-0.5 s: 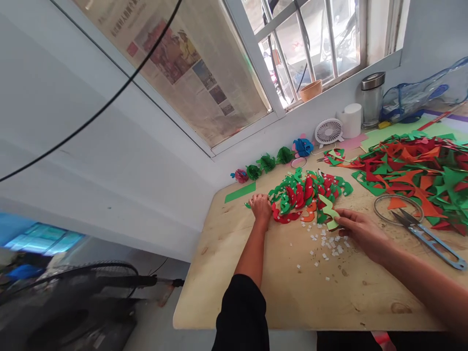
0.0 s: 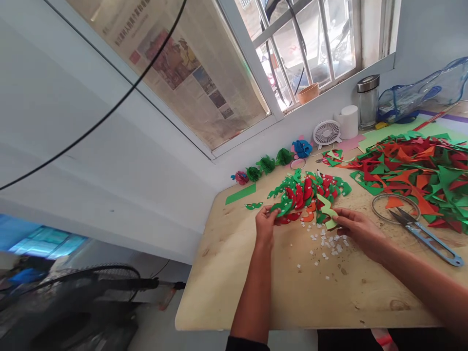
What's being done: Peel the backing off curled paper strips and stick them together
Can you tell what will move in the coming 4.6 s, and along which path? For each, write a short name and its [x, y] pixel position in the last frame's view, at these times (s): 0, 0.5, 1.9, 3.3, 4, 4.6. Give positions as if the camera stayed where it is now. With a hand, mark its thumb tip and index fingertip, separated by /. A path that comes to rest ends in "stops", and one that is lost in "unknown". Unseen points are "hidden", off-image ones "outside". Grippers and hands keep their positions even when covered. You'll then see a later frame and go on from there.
green paper strip with white dots: [279, 208] [315, 210] [318, 220] [315, 218] stops
left hand: [277, 209]/[276, 208] [312, 217]/[309, 207] [316, 218]/[313, 219] [317, 216]/[314, 220] [316, 215]/[314, 219] [317, 216]/[314, 214]
right hand: [329, 216]/[325, 216] [331, 213]/[326, 213] [323, 220]/[321, 219] [319, 224]/[318, 222] stops

